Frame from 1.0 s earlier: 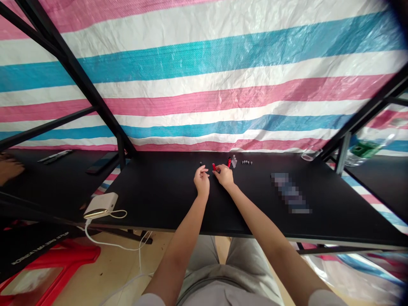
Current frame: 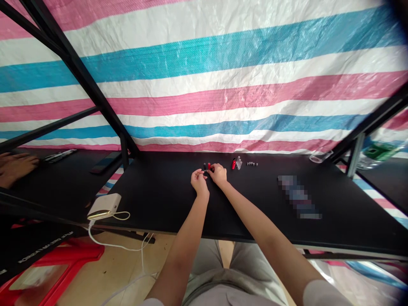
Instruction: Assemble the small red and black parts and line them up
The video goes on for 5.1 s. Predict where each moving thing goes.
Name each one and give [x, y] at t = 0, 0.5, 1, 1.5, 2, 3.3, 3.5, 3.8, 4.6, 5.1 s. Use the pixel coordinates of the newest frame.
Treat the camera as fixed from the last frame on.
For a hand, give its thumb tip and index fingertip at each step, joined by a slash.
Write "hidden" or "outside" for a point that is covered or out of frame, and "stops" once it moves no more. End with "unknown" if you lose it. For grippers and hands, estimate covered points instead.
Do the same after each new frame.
small red cap: [233, 165] [233, 165] [232, 169] [231, 172] [225, 174] [225, 173] [226, 175] [222, 173] [215, 168] [215, 167]
left hand: [202, 174]/[201, 170] [222, 177]/[223, 170] [233, 173]/[237, 160] [231, 174]/[232, 173] [224, 176]/[223, 174] [226, 180]/[223, 168] [225, 180]/[225, 170] [219, 177]/[218, 170] [209, 177]/[209, 171] [209, 177]/[209, 172]
right hand: [209, 171]/[210, 169] [243, 170]/[241, 168] [243, 173]/[241, 170] [241, 175]/[239, 171] [235, 175]/[236, 168] [231, 178]/[230, 170] [228, 179]/[227, 176] [224, 176]/[224, 176] [215, 170]/[216, 170] [215, 170]/[216, 170]

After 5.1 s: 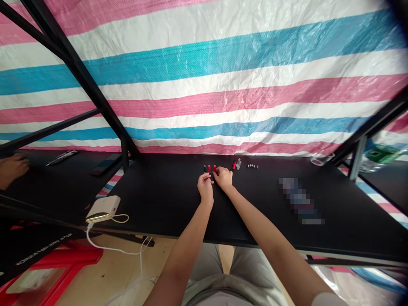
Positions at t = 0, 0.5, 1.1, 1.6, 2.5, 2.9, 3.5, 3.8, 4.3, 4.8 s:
small red cap: [235, 166] [235, 166] [235, 166] [230, 169] [218, 177] [221, 176] [221, 174] [228, 178] [230, 177] [223, 170]
small translucent gray tube: hidden hidden hidden hidden [238, 169] [229, 178] [228, 179] [233, 183] hidden hidden
left hand: [209, 179]/[209, 174] [209, 180]/[209, 175] [234, 178]/[235, 165] [236, 168]/[237, 168] [217, 178]/[217, 180] [218, 179]/[217, 180] [219, 178]/[218, 175] [227, 182]/[226, 176] [221, 182]/[222, 179] [213, 181]/[214, 179]
right hand: [215, 172]/[216, 173] [216, 174]/[217, 173] [244, 175]/[242, 172] [242, 176]/[239, 172] [233, 178]/[234, 172] [234, 183]/[232, 181] [233, 184]/[230, 179] [233, 184]/[232, 179] [232, 182]/[231, 181] [221, 175]/[223, 176]

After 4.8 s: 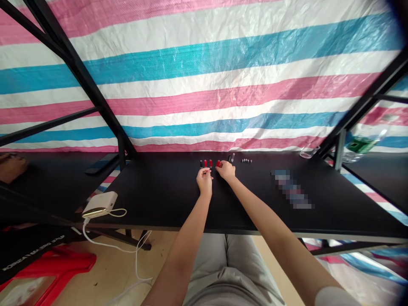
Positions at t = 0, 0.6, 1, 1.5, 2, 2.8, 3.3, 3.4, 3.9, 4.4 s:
small black cap: hidden hidden hidden hidden hidden [222, 176] [217, 173] [216, 171] [215, 170] [221, 172]
left hand: [209, 172]/[209, 170] [210, 173]/[210, 171] [210, 172]/[211, 171] [211, 172]/[212, 170] [212, 173]/[213, 171] [226, 179]/[226, 171] [219, 174]/[218, 172] [217, 171]/[215, 170] [216, 169]/[214, 169] [219, 171]/[218, 171]
right hand: [217, 167]/[218, 168] [220, 169]/[222, 164] [227, 156]/[231, 149] [228, 160]/[228, 158] [229, 167]/[228, 167] [227, 178]/[222, 172] [223, 176]/[221, 168] [224, 174]/[222, 171] [226, 173]/[223, 172] [225, 174]/[220, 169]

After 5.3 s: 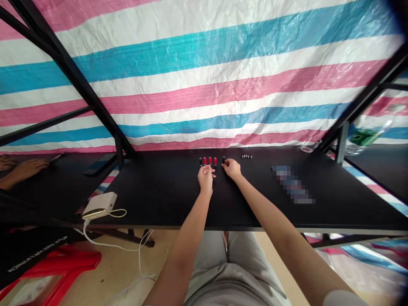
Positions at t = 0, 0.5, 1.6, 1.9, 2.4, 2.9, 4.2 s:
small black cap: [224, 160] [224, 160] [224, 160] [226, 159] [220, 168] [217, 168] [221, 173]
left hand: [211, 167]/[210, 167] [210, 167]/[213, 169] [210, 168]/[212, 169] [210, 168]/[212, 170] [219, 167]/[220, 168] [216, 166]/[215, 169] [216, 175]/[221, 173]
right hand: [223, 165]/[224, 164] [229, 169]/[229, 166] [220, 173]/[220, 166] [224, 171]/[223, 166] [225, 171]/[222, 169] [223, 172]/[220, 166] [223, 174]/[221, 173]

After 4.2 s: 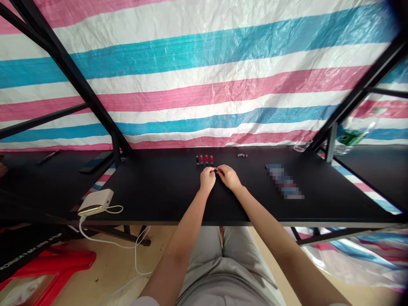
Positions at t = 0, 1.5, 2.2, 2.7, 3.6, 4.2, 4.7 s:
small red cap: [212, 159] [212, 159] [212, 159] [212, 157] [214, 164] [209, 165] [217, 171]
small black cap: [216, 170] [223, 153] stops
left hand: [211, 173]/[216, 171] [211, 173]/[216, 170] [212, 172]/[215, 164] [214, 162]/[213, 156] [212, 162]/[212, 165] [206, 162]/[206, 164] [215, 166]/[215, 169]
right hand: [218, 171]/[216, 171] [225, 157]/[225, 155] [226, 162]/[229, 157] [229, 164]/[229, 160] [220, 166]/[220, 166] [221, 167]/[219, 166] [217, 172]/[214, 170]

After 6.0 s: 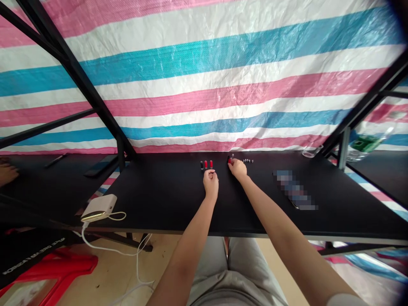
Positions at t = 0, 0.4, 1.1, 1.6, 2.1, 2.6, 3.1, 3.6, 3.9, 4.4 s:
small red cap: [211, 164] [211, 164] [211, 164] [211, 164] [216, 166] [220, 167] [224, 170] [218, 170] stops
small translucent gray tube: [211, 167] [211, 167] [211, 167] hidden hidden hidden hidden [223, 171] stops
left hand: [215, 174]/[215, 172] [215, 174]/[215, 172] [215, 174]/[215, 172] [219, 176]/[218, 168] [218, 172]/[212, 157] [217, 169]/[219, 165] [222, 170]/[222, 169] [222, 170]/[221, 170] [222, 170]/[220, 169] [220, 170]/[218, 171]
right hand: [229, 164]/[230, 164] [228, 164]/[230, 165] [233, 164]/[233, 164] [231, 168]/[233, 169] [230, 170]/[229, 170] [229, 169]/[229, 168] [232, 167]/[230, 175] [226, 171]/[226, 173] [226, 172]/[224, 169] [228, 176]/[229, 175]

